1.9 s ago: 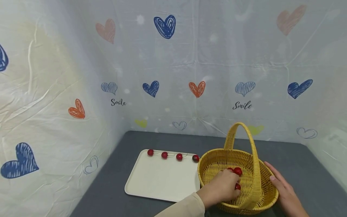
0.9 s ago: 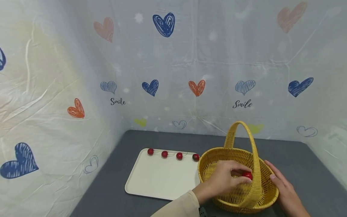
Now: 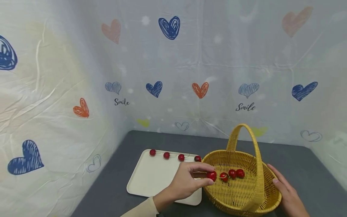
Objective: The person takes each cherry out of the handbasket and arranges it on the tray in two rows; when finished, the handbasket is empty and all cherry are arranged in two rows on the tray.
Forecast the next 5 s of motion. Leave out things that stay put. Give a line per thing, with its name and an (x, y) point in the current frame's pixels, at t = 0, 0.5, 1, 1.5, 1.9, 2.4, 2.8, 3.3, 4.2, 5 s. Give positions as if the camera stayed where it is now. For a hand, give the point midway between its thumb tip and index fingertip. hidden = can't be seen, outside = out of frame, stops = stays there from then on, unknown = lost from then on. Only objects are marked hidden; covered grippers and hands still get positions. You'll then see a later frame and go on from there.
red cherry: (212, 176) (179, 178) (189, 189) stops
left hand: (213, 176) (182, 179) (191, 191) (193, 190) (192, 189) (190, 188) (190, 179) (206, 172) (229, 179) (229, 181)

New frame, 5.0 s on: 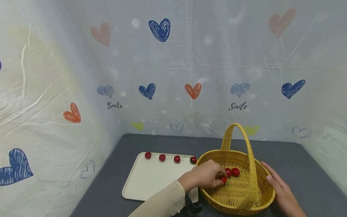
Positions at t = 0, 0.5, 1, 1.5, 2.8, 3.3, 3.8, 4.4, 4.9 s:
red cherry: (223, 180) (218, 166) (188, 174) (164, 182) (170, 187) stops
left hand: (225, 181) (219, 167) (190, 174) (165, 183) (173, 186) (181, 173) (208, 171) (230, 171) (229, 175)

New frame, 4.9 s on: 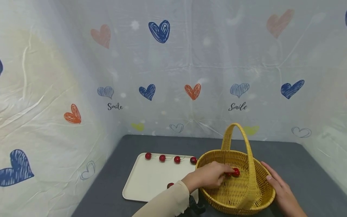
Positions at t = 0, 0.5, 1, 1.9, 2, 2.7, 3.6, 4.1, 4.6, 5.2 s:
red cherry: (228, 174) (224, 178) (222, 178) (212, 169) (206, 172) (157, 180) (155, 183) stops
left hand: (229, 175) (225, 181) (224, 181) (213, 169) (207, 172) (159, 182) (156, 185) (159, 177) (196, 171) (230, 164)

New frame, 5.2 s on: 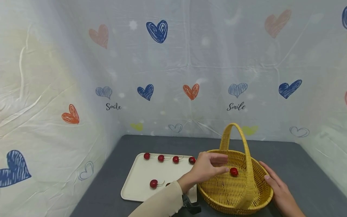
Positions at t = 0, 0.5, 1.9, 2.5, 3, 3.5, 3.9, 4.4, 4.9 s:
red cherry: (234, 172) (234, 172) (238, 175) (237, 168) (211, 169) (164, 166) (138, 173) (137, 180) hidden
left hand: (228, 164) (236, 168) (239, 177) (237, 168) (211, 169) (164, 167) (138, 173) (137, 181) unknown

